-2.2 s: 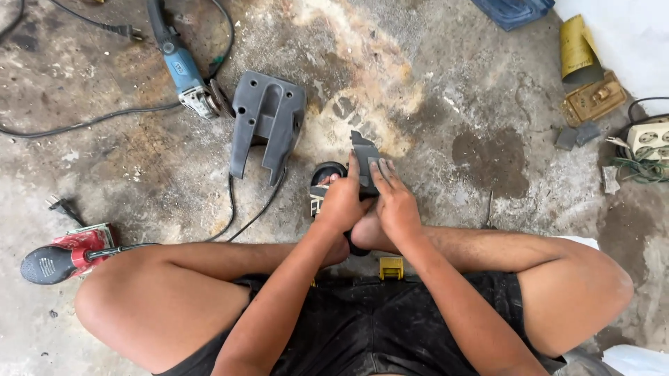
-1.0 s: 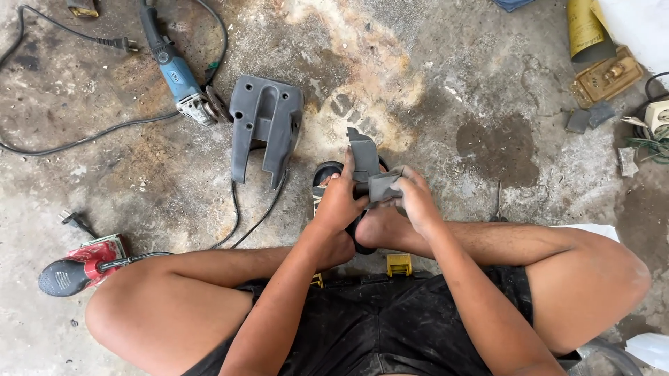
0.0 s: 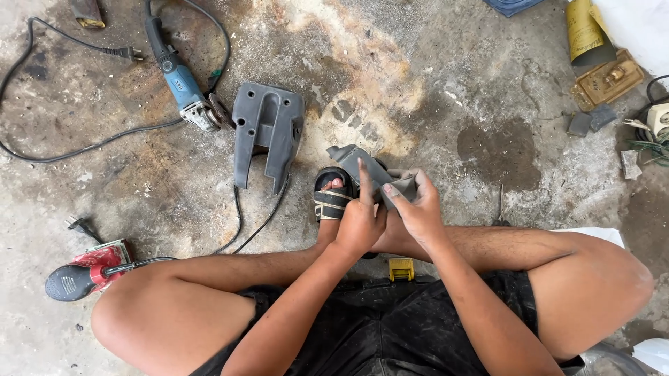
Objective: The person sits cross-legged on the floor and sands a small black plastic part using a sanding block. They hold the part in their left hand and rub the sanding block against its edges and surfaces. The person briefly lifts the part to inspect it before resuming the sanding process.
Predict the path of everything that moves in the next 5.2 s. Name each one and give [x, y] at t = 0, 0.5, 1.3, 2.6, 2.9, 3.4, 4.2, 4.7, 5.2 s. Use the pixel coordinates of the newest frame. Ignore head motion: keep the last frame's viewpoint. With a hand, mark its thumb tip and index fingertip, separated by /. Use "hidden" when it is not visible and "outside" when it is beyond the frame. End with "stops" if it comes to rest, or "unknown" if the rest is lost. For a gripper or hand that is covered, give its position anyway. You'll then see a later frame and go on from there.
small dark gray plastic part: [368, 169] [362, 192] [379, 189] [392, 197] [392, 191] [391, 194] [391, 192] [391, 195] [387, 187]
gray sandpaper sanding block: [401, 190] [408, 183] [411, 185] [426, 194] [426, 189] [429, 192] [430, 206] [445, 180] [431, 201]
left hand: [383, 208]/[360, 162] [411, 228]/[395, 175] [375, 205]/[377, 169] [403, 212]/[391, 181] [403, 206]/[392, 175] [405, 209]/[392, 178] [405, 207]/[392, 177] [406, 209]/[392, 177] [401, 203]/[388, 173]
right hand: [381, 185]/[396, 182] [389, 183]/[397, 178] [395, 181]/[408, 177] [407, 184]/[413, 191] [410, 179]/[413, 189] [410, 182]/[415, 191] [413, 187]/[417, 198] [427, 166]/[429, 174] [421, 193]/[422, 198]

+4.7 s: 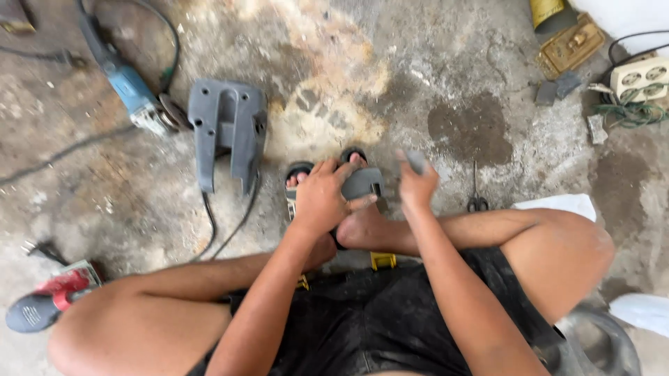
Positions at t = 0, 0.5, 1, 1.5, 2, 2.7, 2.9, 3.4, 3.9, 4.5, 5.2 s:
gray sandpaper sanding block: [414, 162] [401, 185] [396, 177] [394, 175] [397, 187] [408, 165] [400, 168] [397, 175] [380, 183] [381, 196] [377, 168]
right hand: [395, 149]/[398, 157] [390, 178]/[392, 183] [382, 169]/[386, 178] [386, 167]/[389, 182] [383, 173]/[384, 181] [401, 165]/[401, 164] [394, 170]/[388, 153] [392, 178]/[383, 160] [388, 199]/[377, 170] [387, 213]/[371, 186] [381, 142]/[375, 176]

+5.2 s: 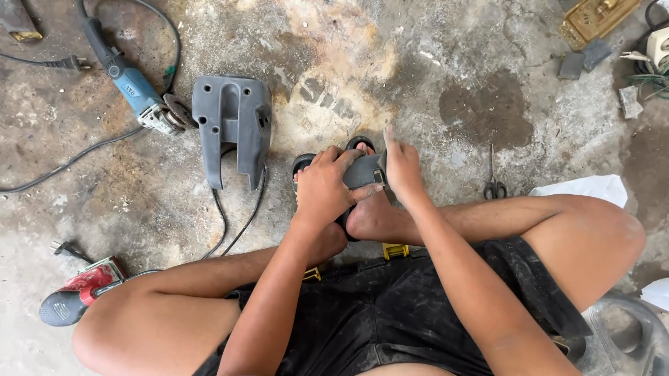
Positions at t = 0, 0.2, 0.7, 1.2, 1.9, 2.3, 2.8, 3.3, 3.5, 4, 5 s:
small dark gray plastic part: [361, 171] [356, 162] [360, 169] [344, 182] [346, 197] [354, 185] [366, 206] [349, 173] [348, 185] [345, 188] [331, 179]
gray sandpaper sanding block: [385, 160] [382, 160] [386, 144] [412, 158] [392, 185] [396, 167] [381, 185] [376, 197] [371, 206] [374, 201] [349, 193]
left hand: [377, 189]/[362, 154] [379, 184]/[359, 152] [378, 188]/[360, 154] [348, 193]/[344, 161] [332, 178]/[333, 167] [348, 182]/[348, 165] [367, 199]/[365, 186] [351, 184]/[346, 153] [336, 185]/[347, 165] [347, 166]/[335, 153] [331, 151]/[339, 150]
right hand: [388, 132]/[383, 167] [383, 136]/[382, 171] [383, 127]/[381, 164] [413, 119]/[407, 155] [394, 149]/[393, 187] [392, 141]/[388, 176] [374, 159]/[384, 181] [357, 180]/[372, 189] [348, 186]/[362, 196] [369, 176]/[372, 192] [334, 184]/[341, 185]

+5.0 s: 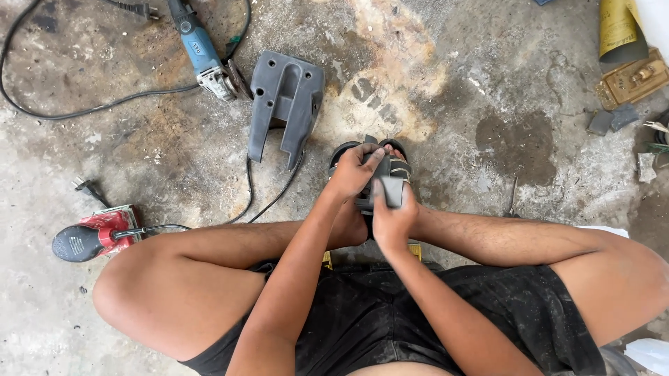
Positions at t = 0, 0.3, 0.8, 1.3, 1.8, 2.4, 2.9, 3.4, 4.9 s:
gray sandpaper sanding block: [390, 191] [384, 196] [390, 173] [379, 203] [388, 169] [391, 171] [383, 193] stops
left hand: [381, 149]/[385, 150] [375, 146]/[381, 156] [369, 141]/[376, 146] [362, 138]/[378, 147] [364, 142]/[374, 143] [362, 144]/[360, 139] [362, 144]/[367, 131] [363, 149]/[367, 136] [356, 147]/[358, 138]
right hand: [378, 180]/[384, 183] [372, 181]/[380, 193] [371, 168]/[385, 179] [368, 189]/[377, 202] [369, 165]/[379, 171] [369, 163]/[381, 167] [365, 179]/[376, 187] [369, 186]/[371, 193] [384, 211]/[376, 189]

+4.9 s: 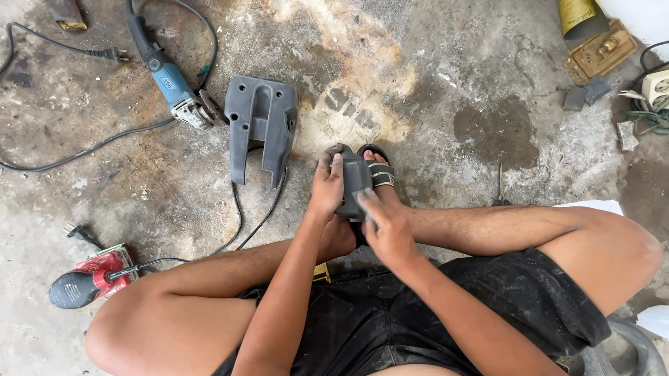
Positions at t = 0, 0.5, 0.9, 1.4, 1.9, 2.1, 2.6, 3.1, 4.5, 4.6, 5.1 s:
small dark gray plastic part: [354, 184] [360, 181] [364, 183] [363, 179] [360, 183] [360, 178] [359, 176] [359, 175] [359, 182] [360, 177] [365, 163]
gray sandpaper sanding block: [365, 200] [370, 191] [371, 165] [369, 203] [364, 215] [371, 181] [368, 186] [364, 199] [405, 190] stops
left hand: [335, 154]/[337, 145] [351, 150]/[354, 148] [350, 153]/[354, 151] [349, 150]/[345, 148] [342, 151]/[337, 151] [347, 151]/[345, 150] [344, 147]/[343, 145] [344, 147]/[353, 146] [389, 198]/[361, 165] [393, 193]/[368, 163] [404, 214]/[389, 182]
right hand: [369, 215]/[357, 194] [375, 209]/[360, 179] [372, 196]/[362, 165] [372, 218]/[362, 191] [368, 228]/[360, 200] [371, 209]/[360, 182] [371, 214]/[362, 187] [369, 216]/[358, 191] [409, 184]/[405, 179] [409, 184]/[406, 177] [396, 185]/[397, 166]

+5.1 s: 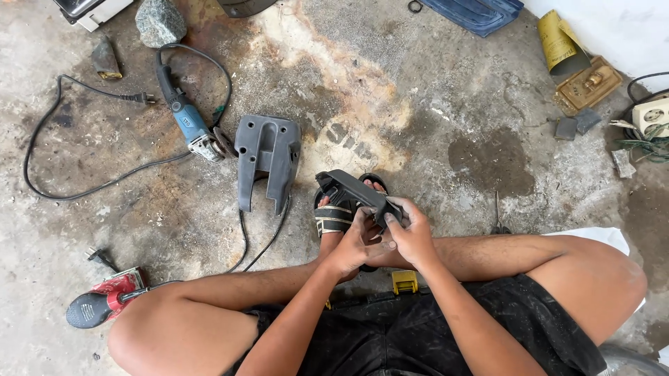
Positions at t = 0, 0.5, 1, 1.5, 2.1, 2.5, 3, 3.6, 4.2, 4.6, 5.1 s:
small dark gray plastic part: [358, 192] [356, 199] [375, 204] [369, 208] [350, 218] [349, 207] [349, 203] [350, 208] stops
gray sandpaper sanding block: [393, 214] [397, 213] [410, 213] [402, 216] [384, 221] [375, 219] [371, 214] [370, 216] [370, 208] [362, 197] [370, 208]
left hand: [394, 239]/[380, 209] [360, 226]/[353, 214] [362, 193]/[365, 192] [356, 199]/[358, 201] [341, 222]/[347, 205] [342, 213]/[349, 197] [343, 210]/[347, 191] [343, 219]/[347, 197] [347, 223]/[348, 199] [349, 221]/[349, 203] [349, 218]/[349, 209]
right hand: [388, 212]/[388, 195] [392, 220]/[385, 203] [405, 218]/[399, 202] [399, 221]/[393, 208] [382, 226]/[374, 214] [378, 238]/[362, 215] [375, 237]/[357, 208] [376, 234]/[357, 208] [372, 227]/[355, 202] [369, 215]/[356, 196] [372, 225]/[360, 209]

